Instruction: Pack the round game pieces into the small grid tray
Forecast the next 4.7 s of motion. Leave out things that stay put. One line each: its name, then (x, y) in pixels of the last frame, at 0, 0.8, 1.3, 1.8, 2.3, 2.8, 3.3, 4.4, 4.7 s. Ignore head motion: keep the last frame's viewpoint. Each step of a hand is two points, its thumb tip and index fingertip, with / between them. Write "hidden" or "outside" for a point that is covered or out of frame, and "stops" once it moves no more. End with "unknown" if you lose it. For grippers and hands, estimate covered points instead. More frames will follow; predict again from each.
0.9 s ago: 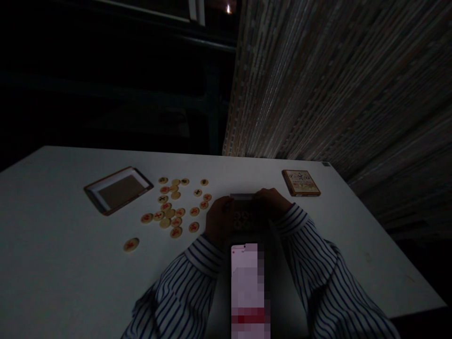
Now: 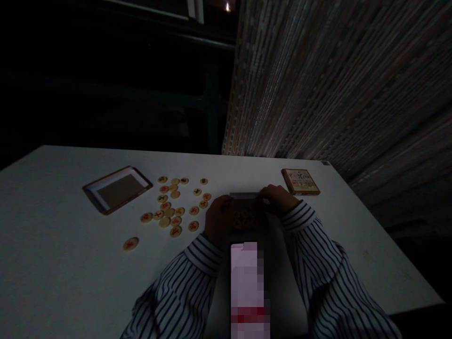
left hand: (232, 203)/(233, 199) (232, 204)/(233, 198) (232, 204)/(233, 198) (232, 204)/(233, 199) (232, 204)/(233, 199) (229, 201)/(230, 196) (204, 217)/(205, 207) (176, 222)/(177, 218) (146, 222)/(145, 213)
right hand: (262, 205)/(257, 202) (257, 207)/(255, 207) (255, 209)/(254, 209) (255, 209)/(255, 208) (257, 205)/(253, 203) (268, 191)/(262, 188) (266, 204)/(260, 200) (278, 208)/(273, 201) (275, 210)/(270, 203)

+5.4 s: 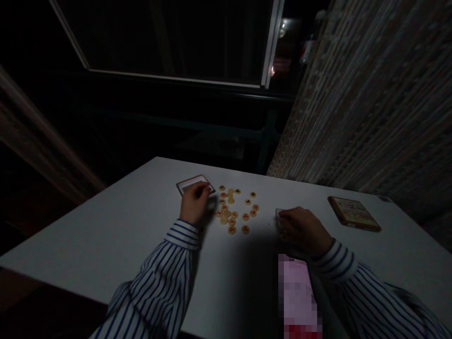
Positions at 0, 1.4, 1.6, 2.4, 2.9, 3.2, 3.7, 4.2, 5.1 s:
round wooden chess piece: (231, 201) hidden (229, 190) (233, 193) (230, 191) (238, 194) (258, 201) (279, 211) (280, 212)
left hand: (209, 188)/(209, 185) (220, 185)/(224, 183) (227, 191)/(229, 185) (231, 197)/(234, 189) (229, 194)/(232, 187) (239, 199)/(239, 190) (265, 208)/(262, 197) (289, 217)/(286, 208) (288, 218)/(284, 208)
right hand: (283, 221)/(279, 216) (234, 194)/(234, 194) (237, 190)/(236, 191) (237, 190)/(234, 193) (248, 189)/(246, 190) (270, 186)/(266, 186) (301, 200)/(294, 199) (317, 216)/(309, 215) (291, 211)/(287, 208)

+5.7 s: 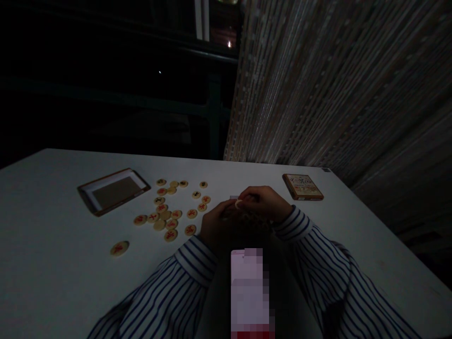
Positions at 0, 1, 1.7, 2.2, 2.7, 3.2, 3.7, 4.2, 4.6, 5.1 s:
left hand: (240, 212)/(239, 202) (239, 208)/(238, 200) (236, 205)/(235, 198) (236, 206)/(236, 200) (236, 206)/(236, 200) (232, 206)/(231, 202) stops
right hand: (238, 204)/(238, 203) (242, 201)/(239, 200) (242, 207)/(237, 200) (241, 209)/(236, 199) (240, 209)/(236, 200) (247, 207)/(243, 201) stops

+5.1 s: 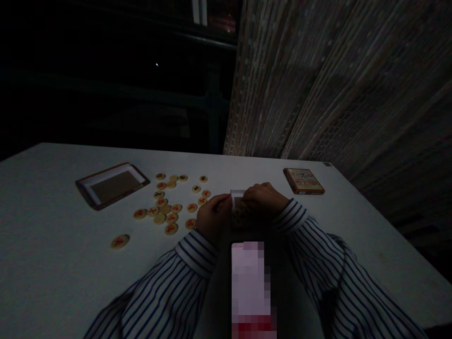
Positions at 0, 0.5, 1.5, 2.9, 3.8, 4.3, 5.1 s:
left hand: (232, 200)/(232, 197) (231, 200)/(232, 197) (232, 200)/(232, 198) (216, 192)/(215, 188) (111, 187)/(116, 187) (116, 190)/(117, 191) (185, 175)/(190, 169)
right hand: (248, 204)/(243, 203) (248, 205)/(245, 206) (250, 204)/(244, 204) (267, 179)/(259, 176) (260, 180)/(254, 173) (259, 184)/(252, 178) (210, 178)/(206, 175)

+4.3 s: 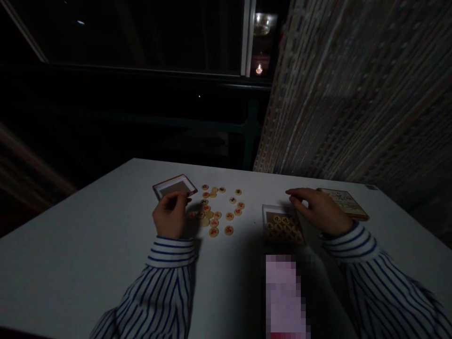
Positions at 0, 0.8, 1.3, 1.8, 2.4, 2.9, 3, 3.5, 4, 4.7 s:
round wooden chess piece: (239, 191) (239, 191) (239, 190) (239, 186) (254, 187) (269, 194) (269, 195) (270, 205) stops
left hand: (186, 193)/(184, 194) (227, 186)/(230, 182) (231, 191)/(235, 183) (233, 187)/(235, 182) (252, 186)/(256, 189) (269, 195)/(270, 196) (271, 197)/(271, 197) (268, 206)/(268, 202) (267, 205)/(267, 202) (266, 204)/(263, 202)
right hand: (294, 200)/(286, 193) (246, 190)/(242, 188) (239, 194)/(240, 193) (240, 189)/(240, 185) (254, 192)/(255, 187) (270, 197)/(269, 195) (271, 198)/(270, 196) (274, 202)/(270, 204) stops

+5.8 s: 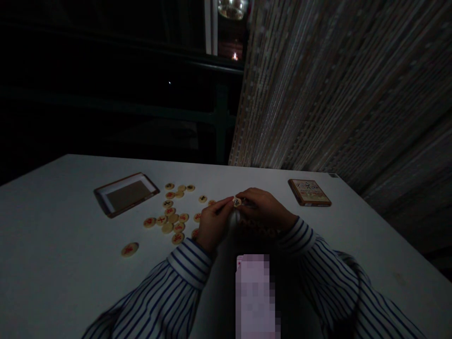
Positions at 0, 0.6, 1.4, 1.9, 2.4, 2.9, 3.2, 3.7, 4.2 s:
round wooden chess piece: (237, 202) (243, 203) (243, 209) (243, 211) hidden hidden hidden hidden hidden
right hand: (239, 208)/(234, 200) (244, 208)/(241, 203) (244, 215)/(245, 213) (243, 215)/(245, 213) (244, 213)/(242, 213) stops

